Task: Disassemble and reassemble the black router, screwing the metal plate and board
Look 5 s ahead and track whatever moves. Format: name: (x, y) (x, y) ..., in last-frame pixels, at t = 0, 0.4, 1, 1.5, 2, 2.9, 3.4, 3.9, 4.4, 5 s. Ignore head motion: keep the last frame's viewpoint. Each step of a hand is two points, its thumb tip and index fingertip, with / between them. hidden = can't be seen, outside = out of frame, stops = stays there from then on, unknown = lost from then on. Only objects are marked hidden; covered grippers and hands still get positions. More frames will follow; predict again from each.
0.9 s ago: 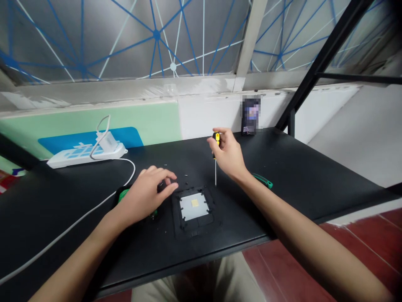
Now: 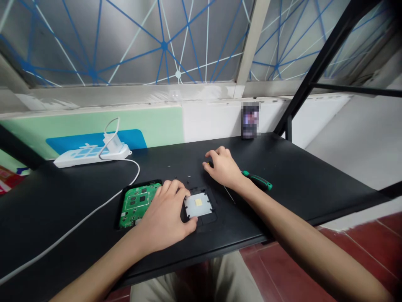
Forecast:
silver metal plate with yellow pad: (198, 205) (198, 205) (197, 198) (185, 176) (184, 178) (187, 177) (186, 178) stops
black and yellow screwdriver: (225, 185) (208, 167) (208, 167) hidden hidden hidden hidden hidden hidden hidden
left hand: (191, 216)/(191, 204) (192, 217)/(192, 204) (190, 208)/(189, 198) (179, 185)/(179, 166) (179, 186)/(178, 168) (180, 186)/(177, 166) (180, 186)/(178, 168) (180, 186)/(179, 168) stops
right hand: (206, 162)/(207, 157) (207, 224)/(199, 196) (204, 212)/(199, 189) (191, 188)/(188, 165) (190, 192)/(186, 165) (193, 189)/(189, 163) (192, 191)/(189, 166) (192, 190)/(188, 165) (192, 194)/(187, 169) (191, 194)/(187, 168)

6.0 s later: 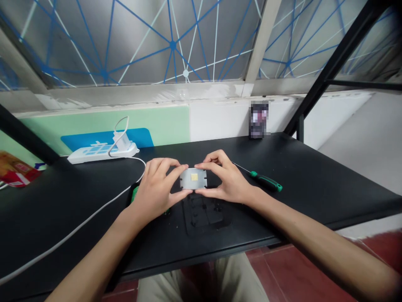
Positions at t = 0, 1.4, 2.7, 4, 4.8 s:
left hand: (186, 184)/(187, 169) (188, 185)/(187, 167) (187, 183)/(187, 169) (194, 189)/(192, 166) (190, 187)/(188, 164)
right hand: (198, 192)/(196, 168) (198, 191)/(196, 167) (197, 197)/(195, 169) (195, 204)/(191, 159) (199, 188)/(197, 164)

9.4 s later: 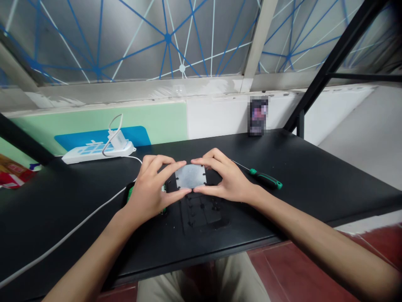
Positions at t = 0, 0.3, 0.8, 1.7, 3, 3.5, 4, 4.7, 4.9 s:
silver metal plate with yellow pad: (190, 176) (190, 177) (190, 177) (190, 176) (188, 177) (191, 178) (191, 179) (191, 184) (198, 193)
left hand: (187, 184)/(184, 164) (188, 185)/(184, 164) (187, 185)/(185, 164) (187, 184)/(185, 165) (194, 187)/(190, 162) (196, 191)/(192, 163) (188, 189)/(183, 170) (191, 194)/(190, 176) (197, 203)/(196, 185)
right hand: (196, 191)/(191, 162) (196, 191)/(191, 163) (196, 192)/(191, 164) (195, 192)/(191, 163) (193, 207)/(188, 158) (195, 194)/(190, 166) (199, 194)/(192, 166) (204, 182)/(196, 161) (207, 164)/(203, 158)

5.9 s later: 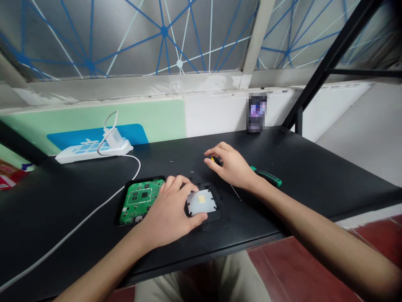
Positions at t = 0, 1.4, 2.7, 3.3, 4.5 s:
black and yellow screwdriver: (216, 161) (218, 164) (211, 151) (221, 148) (214, 158)
left hand: (202, 213)/(200, 198) (203, 211)/(201, 197) (195, 226)/(199, 204) (188, 214)/(193, 198) (190, 214)/(196, 194)
right hand: (206, 160)/(205, 157) (213, 163)/(212, 155) (216, 143)/(224, 134) (227, 133)/(234, 127) (217, 142)/(220, 137)

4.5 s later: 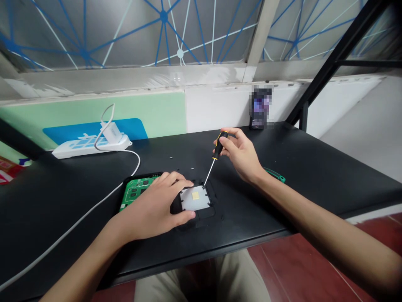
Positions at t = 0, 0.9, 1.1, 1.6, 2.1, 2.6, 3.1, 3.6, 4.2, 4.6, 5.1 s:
black and yellow screwdriver: (217, 154) (218, 152) (218, 152) (221, 152) (225, 156) (224, 156) (223, 157) stops
left hand: (191, 211)/(196, 191) (195, 211)/(204, 190) (196, 210)/(204, 190) (196, 209)/(204, 189) (196, 211)/(204, 190) (196, 211)/(204, 190) (195, 211)/(204, 190) (195, 210)/(204, 190) (194, 210)/(205, 191) (195, 210)/(205, 191) (194, 198)/(197, 189)
right hand: (219, 137)/(222, 132) (220, 137)/(223, 132) (220, 136)/(224, 131) (222, 135)/(227, 127) (228, 139)/(239, 129) (225, 141)/(238, 130) (225, 141)/(237, 130) (225, 140)/(236, 130) (223, 142)/(233, 131) (224, 141)/(236, 130) (226, 136)/(238, 129)

